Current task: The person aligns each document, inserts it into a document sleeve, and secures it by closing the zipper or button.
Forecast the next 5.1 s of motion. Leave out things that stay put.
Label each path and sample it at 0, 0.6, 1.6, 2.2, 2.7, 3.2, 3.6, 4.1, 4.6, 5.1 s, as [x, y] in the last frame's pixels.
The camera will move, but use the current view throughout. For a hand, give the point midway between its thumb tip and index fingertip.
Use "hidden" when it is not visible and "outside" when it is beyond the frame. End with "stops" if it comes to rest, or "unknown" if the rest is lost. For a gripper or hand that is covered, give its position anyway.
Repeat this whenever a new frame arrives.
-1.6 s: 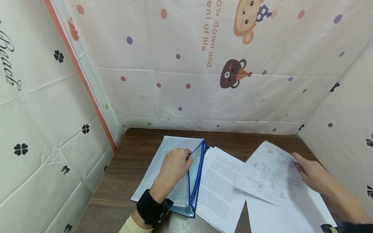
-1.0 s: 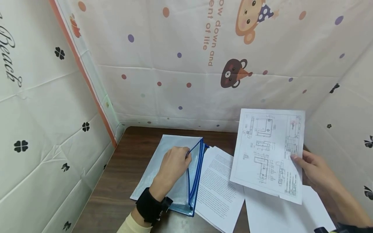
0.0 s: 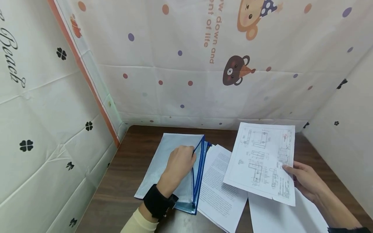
white mesh document pouch with blue zipper: [173, 170] [178, 169] [183, 170] [183, 171] [184, 172] [185, 173] [185, 173] [186, 175] [189, 175] [191, 176]
technical drawing sheet: [262, 161] [245, 165] [238, 175] [236, 175] [231, 174] [226, 174] [222, 174] [214, 174] [211, 174] [207, 175]
left hand: [195, 157] [202, 161] [208, 159] [208, 159] [211, 159] [212, 160] [213, 160] [214, 161] [216, 162] [220, 163]
right hand: [286, 165] [266, 169] [258, 177] [255, 177] [251, 174] [247, 174] [243, 173] [236, 172] [232, 171] [226, 171]

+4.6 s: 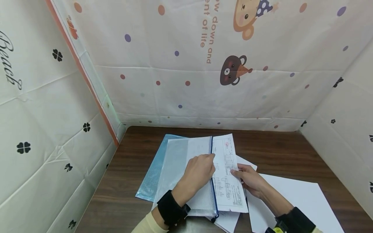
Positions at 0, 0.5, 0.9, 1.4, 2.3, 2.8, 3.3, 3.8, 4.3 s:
white mesh document pouch with blue zipper: [187, 175] [189, 176] [191, 177] [192, 177] [192, 176] [192, 176] [192, 175] [190, 172] [189, 167]
technical drawing sheet: [210, 173] [205, 175] [200, 175] [194, 176] hidden hidden hidden hidden hidden
left hand: [215, 161] [218, 162] [220, 163] [221, 163] [222, 162] [221, 162] [219, 160] [216, 157] [211, 150]
right hand: [230, 170] [225, 171] [219, 171] [214, 172] [210, 174] [210, 174] [214, 174] [216, 173] [223, 191]

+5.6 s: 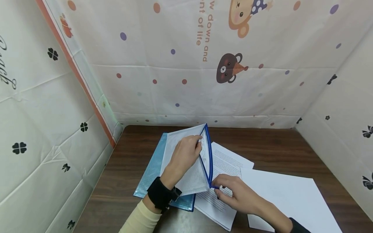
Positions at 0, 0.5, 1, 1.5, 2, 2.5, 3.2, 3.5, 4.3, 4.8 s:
right hand: [214, 192] [223, 194] [231, 187] [239, 181] [241, 180] [249, 176] [265, 178] [272, 183] [277, 186] [277, 185]

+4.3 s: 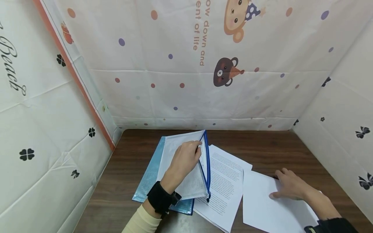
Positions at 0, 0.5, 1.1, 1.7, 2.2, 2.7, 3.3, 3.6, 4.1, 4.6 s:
blank white paper sheet: [287, 204] [288, 206] [289, 206] [289, 198] [284, 192] [273, 170] [269, 162] [267, 164] [258, 165] [247, 166]
right hand: [276, 187] [275, 186] [287, 181] [293, 173] [295, 170] [298, 159] [294, 161] [293, 162] [283, 165] [271, 165]

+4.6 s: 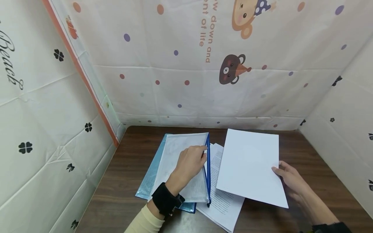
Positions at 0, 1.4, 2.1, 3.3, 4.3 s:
white mesh document pouch with blue zipper: [184, 166] [185, 168] [186, 168] [190, 171] [191, 170]
blank white paper sheet: [252, 166] [236, 170] [230, 170] [214, 171] [205, 170]
left hand: [208, 152] [210, 154] [212, 157] [217, 159] [220, 160]
right hand: [276, 166] [257, 167] [251, 166] [237, 166] [228, 165]

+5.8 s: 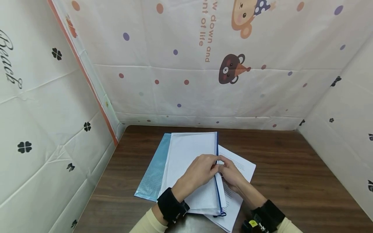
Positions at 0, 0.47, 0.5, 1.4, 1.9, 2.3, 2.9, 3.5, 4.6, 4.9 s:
white mesh document pouch with blue zipper: [192, 172] [193, 171] [193, 171] [194, 171] [195, 172] [199, 170] [206, 176] [221, 175] [245, 158] [238, 155]
left hand: [222, 166] [225, 165] [225, 164] [224, 162] [217, 154] [213, 147] [223, 155] [228, 155] [211, 152] [211, 148]
right hand: [215, 164] [215, 164] [215, 164] [213, 164] [220, 159] [227, 160] [229, 155] [235, 156] [260, 143] [244, 136]

